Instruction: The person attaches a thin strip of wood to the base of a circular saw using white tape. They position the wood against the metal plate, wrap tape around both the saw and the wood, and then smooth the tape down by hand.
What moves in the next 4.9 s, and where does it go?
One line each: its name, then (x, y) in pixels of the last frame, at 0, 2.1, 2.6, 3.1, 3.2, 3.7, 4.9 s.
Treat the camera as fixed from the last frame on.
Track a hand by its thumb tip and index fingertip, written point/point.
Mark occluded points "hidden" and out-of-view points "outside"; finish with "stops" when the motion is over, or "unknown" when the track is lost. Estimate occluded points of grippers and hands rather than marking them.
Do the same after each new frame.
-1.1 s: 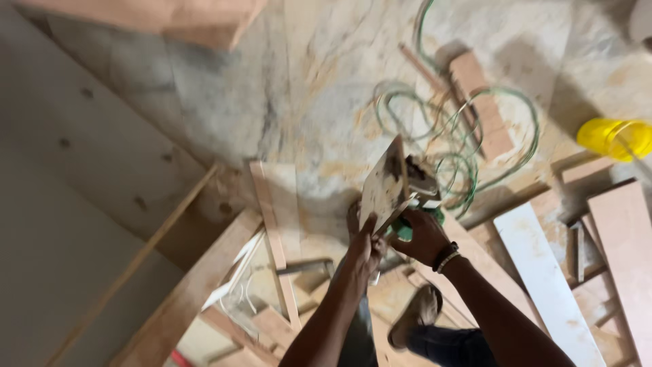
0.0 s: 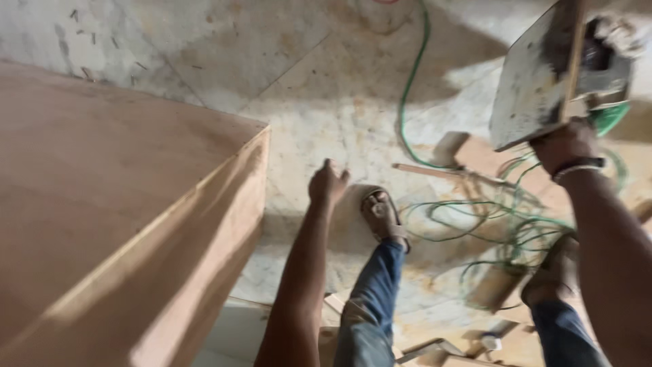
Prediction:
green circular saw with plywood base: (570, 71) hidden hidden (545, 85) (561, 131) (544, 128) (551, 119)
crumpled old tape: (616, 36) hidden hidden hidden hidden (592, 110) (594, 104)
left hand: (348, 173)/(330, 165) outside outside outside outside (408, 1)/outside (448, 11)/outside

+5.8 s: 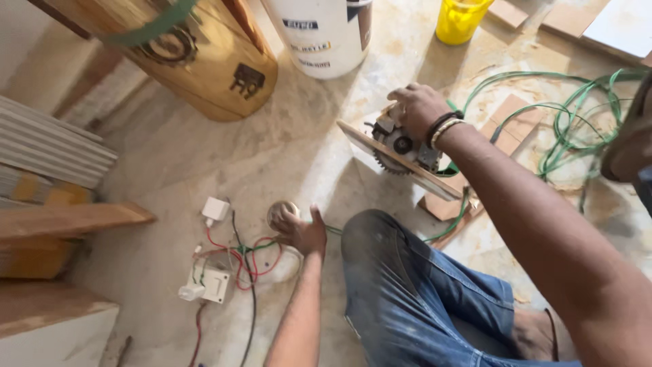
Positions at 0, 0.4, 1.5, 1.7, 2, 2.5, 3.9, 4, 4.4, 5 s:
green circular saw with plywood base: (405, 148) (406, 149) (436, 165) (426, 161) (428, 161) (430, 162) (435, 161) (436, 162) (437, 159) (431, 157)
crumpled old tape: (390, 117) (393, 122) (413, 155) (397, 156) (399, 162) (403, 161) (414, 140) (413, 140) (480, 37) hidden
left hand: (315, 207)/(281, 209) (346, 132)/(331, 123) (382, 148)/(387, 149) (381, 148)/(386, 144) (397, 142)/(407, 141) (398, 144)/(408, 137) (405, 160)/(402, 134) (405, 160)/(403, 135) (405, 160)/(401, 138) (393, 148)/(400, 141)
right hand: (396, 114)/(391, 100) (436, 172)/(450, 157) (446, 156)/(438, 137) (406, 157)/(392, 145) (410, 161)/(397, 152) (411, 160)/(400, 154) (422, 141)/(423, 137) (421, 137)/(423, 134) (477, 44)/(468, 50) (423, 144)/(409, 141)

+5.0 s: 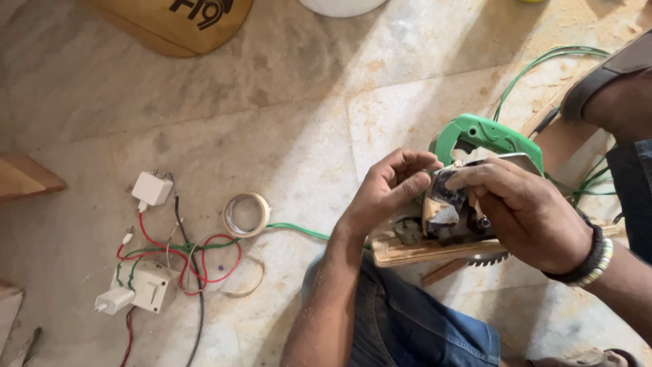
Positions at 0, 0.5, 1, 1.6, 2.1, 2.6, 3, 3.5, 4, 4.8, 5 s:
left hand: (426, 181)/(434, 162) (441, 180)/(446, 164) (445, 181)/(447, 167) (443, 184)/(444, 169) (448, 196)/(442, 156) (451, 197)/(438, 145) (446, 195)/(433, 142) (409, 164)/(412, 154) (360, 168)/(361, 169) (418, 255)/(378, 215) (442, 302)/(391, 235)
right hand: (478, 194)/(456, 182) (443, 225)/(429, 207) (467, 227)/(457, 219) (578, 198)/(569, 192) (460, 166)/(448, 150) (445, 157)/(447, 154) (464, 51)/(456, 57) (629, 218)/(606, 205) (611, 279)/(600, 264) outside outside

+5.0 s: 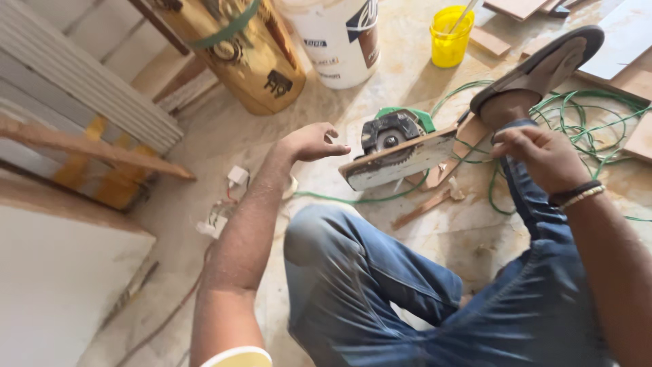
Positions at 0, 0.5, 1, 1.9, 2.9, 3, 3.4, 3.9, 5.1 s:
green circular saw with plywood base: (395, 143) (395, 143) (399, 138) (394, 133) (394, 133) (394, 133) (395, 133) (390, 129) (395, 136)
roll of white masking tape: (290, 187) (290, 187) (290, 187) (290, 187) (413, 187) (443, 177) (481, 184) (468, 178) (462, 112)
left hand: (349, 151)/(335, 135) (361, 127)/(362, 136) (361, 129)/(378, 132) (327, 158)/(319, 157) (382, 165)/(386, 166) (366, 142)/(369, 145) (364, 120)/(369, 115) (362, 128)/(363, 115) (365, 150)/(364, 123)
right hand: (514, 137)/(500, 145) (491, 161)/(488, 159) (457, 116)/(450, 135) (436, 114)/(438, 124) (403, 195)/(401, 172) (419, 186)/(417, 170) (457, 190)/(459, 182) (449, 190)/(450, 185) (457, 106)/(459, 103)

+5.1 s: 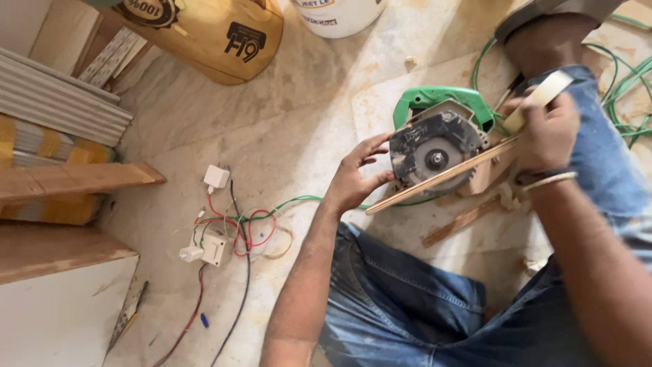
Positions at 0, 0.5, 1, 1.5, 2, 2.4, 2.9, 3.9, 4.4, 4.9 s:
roll of white masking tape: (538, 100) (535, 102) (542, 91) (440, 178) (451, 173) (450, 174) (471, 193) (547, 164) (508, 174) (445, 201)
small torn scrap of white tape: hidden hidden hidden hidden hidden hidden (437, 211) (461, 270) (446, 228) (446, 228)
left hand: (395, 177)/(390, 133) (380, 156)/(377, 123) (398, 150)/(395, 122) (430, 204)/(412, 152) (415, 189)/(407, 173) (444, 210)/(441, 200) (466, 224)/(456, 211) (460, 288)/(459, 275) (430, 255)/(428, 233) (437, 214)/(428, 203)
right hand: (538, 97)/(542, 91) (522, 104)/(523, 95) (524, 101)/(530, 90) (456, 221)/(447, 205) (454, 218)/(451, 205) (453, 211)/(448, 164) (469, 219)/(456, 209) (581, 151)/(564, 126) (495, 209)/(521, 133) (453, 250)/(441, 178)

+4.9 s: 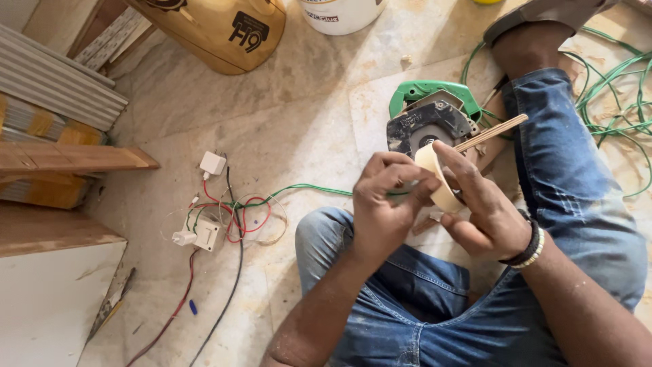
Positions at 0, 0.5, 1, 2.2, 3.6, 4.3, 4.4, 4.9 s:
roll of white masking tape: (440, 177) (477, 156) (631, 114) (453, 109) (444, 108) (457, 111) (461, 110) (465, 94)
strip of white tape: hidden (424, 169) (383, 182) (378, 143) (374, 154) (384, 149) stops
left hand: (435, 181)/(427, 171) (393, 170)/(383, 162) (339, 167)/(326, 164) (360, 140)/(352, 140) (353, 149)/(349, 150) (360, 144)/(358, 148) stops
right hand: (448, 217)/(440, 148) (464, 179)/(453, 156) (567, 103)/(569, 87) (398, 149)/(409, 143) (396, 156)/(404, 148) (404, 153)/(416, 149) (406, 155)/(421, 150) (398, 150)/(418, 118)

